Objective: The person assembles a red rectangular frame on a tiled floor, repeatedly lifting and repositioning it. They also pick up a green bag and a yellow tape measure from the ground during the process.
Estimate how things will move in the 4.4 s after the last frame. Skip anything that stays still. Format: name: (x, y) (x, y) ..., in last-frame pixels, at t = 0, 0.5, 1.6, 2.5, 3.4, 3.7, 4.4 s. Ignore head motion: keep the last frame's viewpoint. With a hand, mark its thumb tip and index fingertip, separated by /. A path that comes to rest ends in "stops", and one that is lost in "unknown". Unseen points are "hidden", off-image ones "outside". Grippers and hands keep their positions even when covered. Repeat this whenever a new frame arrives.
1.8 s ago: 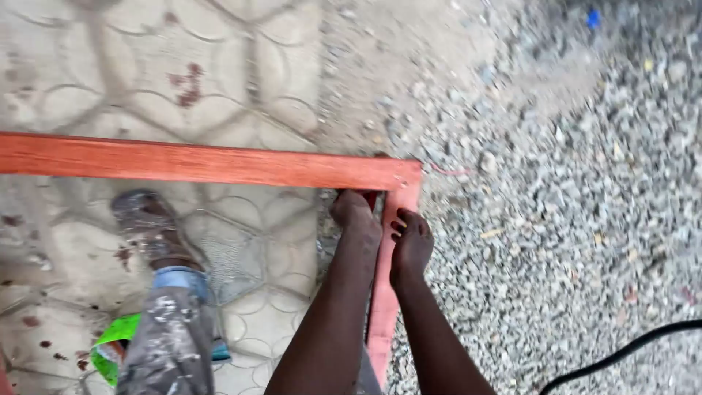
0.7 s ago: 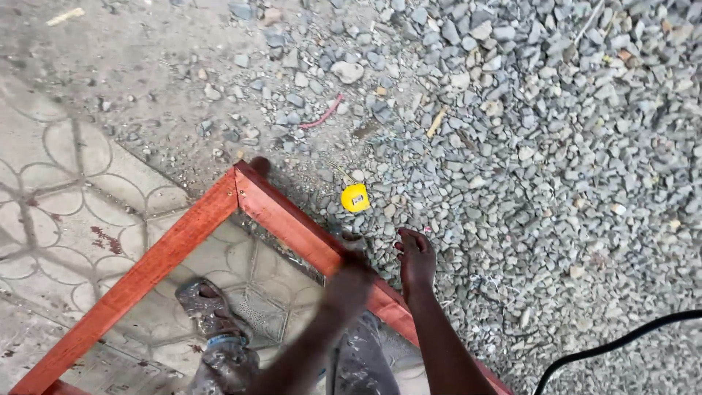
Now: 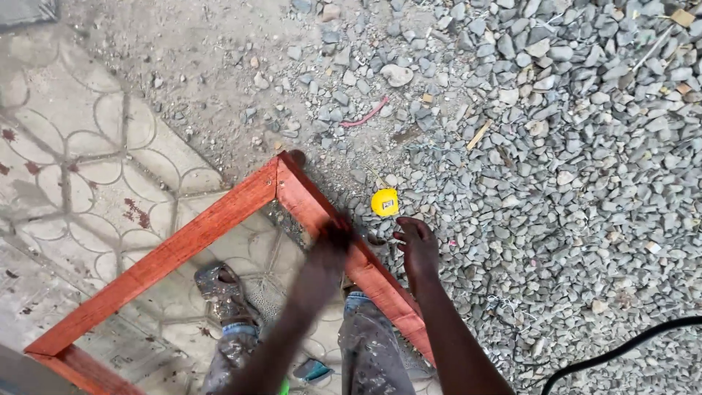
dark red stain-soaked sponge: (336, 233) (286, 194) (252, 168) (82, 294) (63, 301) (35, 343) (155, 253)
left hand: (352, 265)/(351, 254) (287, 219)/(297, 205) (254, 194)/(259, 180) (93, 298)/(96, 285) (66, 299)/(87, 294) (41, 340)/(46, 345) (152, 254)/(163, 257)
right hand: (402, 223)/(399, 219) (375, 234)/(370, 229) (264, 153)/(257, 146) (125, 203)/(143, 202) (56, 260)/(79, 254) (95, 257)/(117, 253) (53, 215)/(71, 211)

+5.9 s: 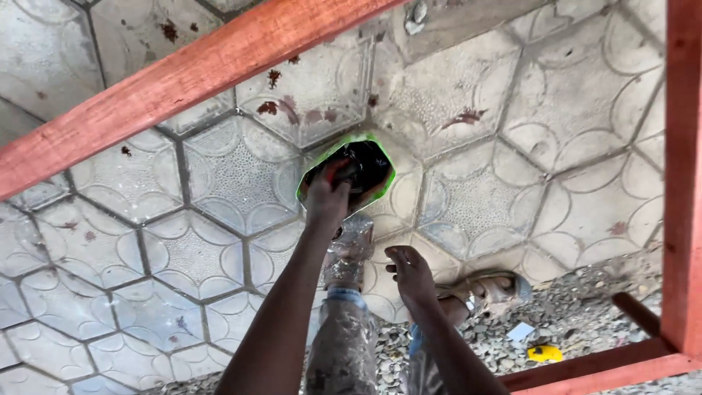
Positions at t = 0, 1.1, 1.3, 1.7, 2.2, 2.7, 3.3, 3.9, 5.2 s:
dark red stain-soaked sponge: (344, 172) (346, 172) (348, 178) (341, 185) (377, 3) outside outside outside (176, 50)
left hand: (350, 180)/(345, 162) (363, 188)/(353, 186) (358, 191)/(348, 186) (347, 182)/(338, 184) outside outside outside outside (187, 59)/(194, 55)
right hand: (389, 251)/(387, 252) (385, 225)/(379, 224) (381, 225)/(376, 224) (394, 186)/(395, 188) outside outside outside outside outside

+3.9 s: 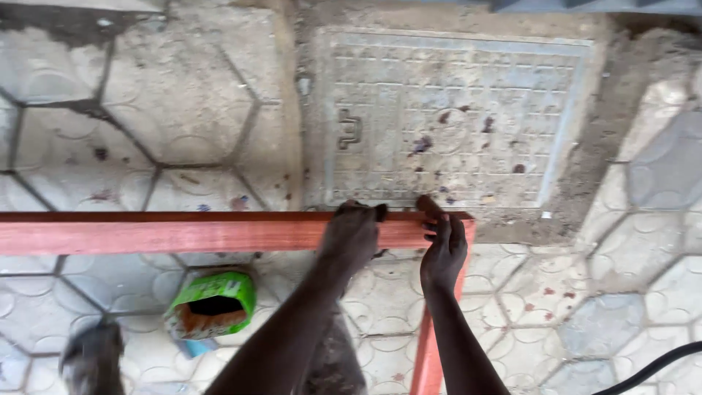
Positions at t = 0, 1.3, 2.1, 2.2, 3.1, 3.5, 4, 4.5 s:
dark red stain-soaked sponge: (371, 212) (84, 213) outside outside outside outside outside outside
left hand: (376, 235)/(377, 226) (89, 228)/(98, 224) (4, 227)/(19, 223) outside outside outside outside outside
right hand: (445, 214)/(431, 214) (148, 205)/(182, 207) outside outside outside outside outside outside

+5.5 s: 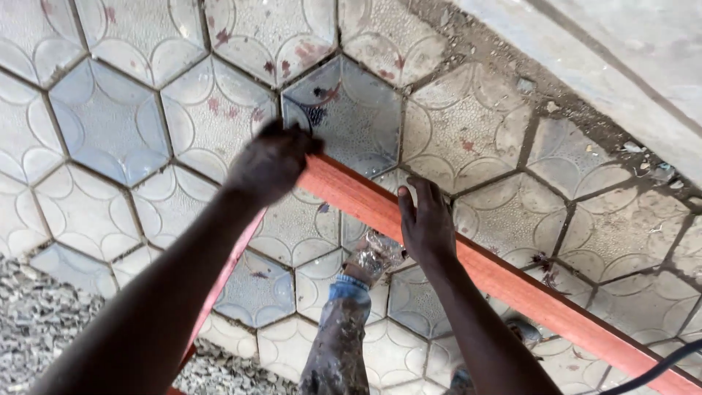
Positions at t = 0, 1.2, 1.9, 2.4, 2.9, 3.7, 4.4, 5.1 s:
dark red stain-soaked sponge: (298, 139) (307, 164) (283, 155) (168, 305) (231, 141) (196, 239) (145, 346) (115, 394)
left hand: (309, 156)/(314, 152) (316, 193)/(305, 170) (294, 179)/(277, 154) (158, 313)/(153, 300) (241, 150)/(247, 149) (203, 245)/(211, 234) (148, 358)/(152, 343) outside/(124, 389)
right hand: (402, 191)/(408, 183) (383, 162)/(381, 162) (359, 172)/(355, 167) (295, 218)/(308, 211) (276, 142)/(280, 127) (167, 141)/(163, 135) (161, 264)/(170, 251) (110, 362)/(126, 354)

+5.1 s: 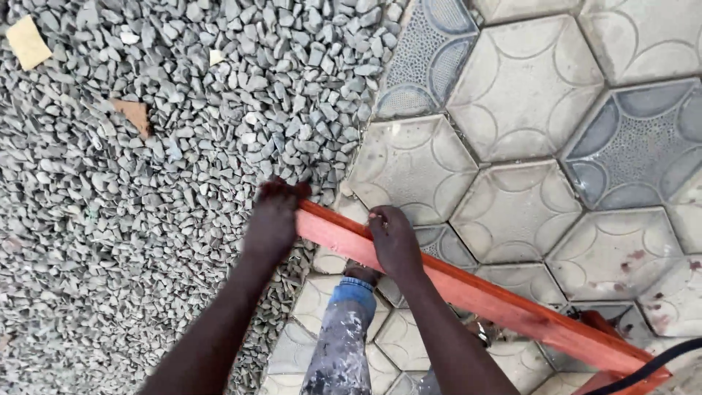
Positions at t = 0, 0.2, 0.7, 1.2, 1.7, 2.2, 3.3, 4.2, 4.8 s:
dark red stain-soaked sponge: (291, 192) (380, 237) (289, 216) (273, 195) (491, 307) (402, 266) (614, 365) (572, 339) (345, 275)
left hand: (295, 210)/(299, 199) (384, 256)/(389, 247) (310, 228)/(285, 208) (282, 213)/(273, 194) (491, 330)/(499, 306) (410, 280)/(395, 261) (625, 383)/(625, 375) (561, 361)/(581, 346) (336, 277)/(332, 270)
right hand: (373, 212)/(370, 211) (403, 212)/(399, 213) (387, 207)/(384, 208) (416, 224)/(409, 223) (510, 225)/(498, 223) (593, 298)/(589, 289) outside outside (530, 325)/(525, 317)

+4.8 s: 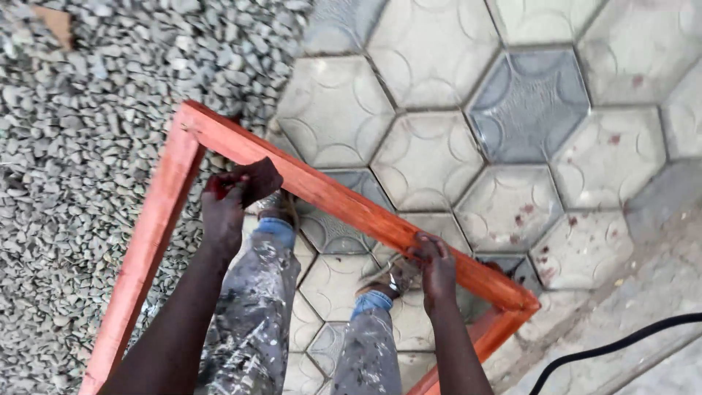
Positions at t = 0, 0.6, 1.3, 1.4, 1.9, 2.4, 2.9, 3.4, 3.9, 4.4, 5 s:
dark red stain-soaked sponge: (256, 180) (102, 123) (100, 251) (109, 248) (147, 197) (127, 206) (158, 203) outside outside (89, 325) (112, 356)
left hand: (245, 180)/(243, 174) (113, 125)/(112, 124) (119, 234)/(123, 244) (119, 239)/(116, 251) (153, 194)/(165, 199) (133, 201)/(146, 206) (144, 215)/(158, 201) outside outside (89, 333)/(95, 333) (110, 357)/(121, 351)
right hand: (421, 239)/(419, 235) (207, 117)/(204, 109) (161, 93)/(187, 94) (163, 93)/(187, 94) (158, 90)/(177, 86) (105, 148)/(102, 142) (47, 193)/(46, 180) (140, 318)/(153, 309) (95, 344)/(92, 326) (61, 314)/(77, 301) (33, 352)/(50, 342)

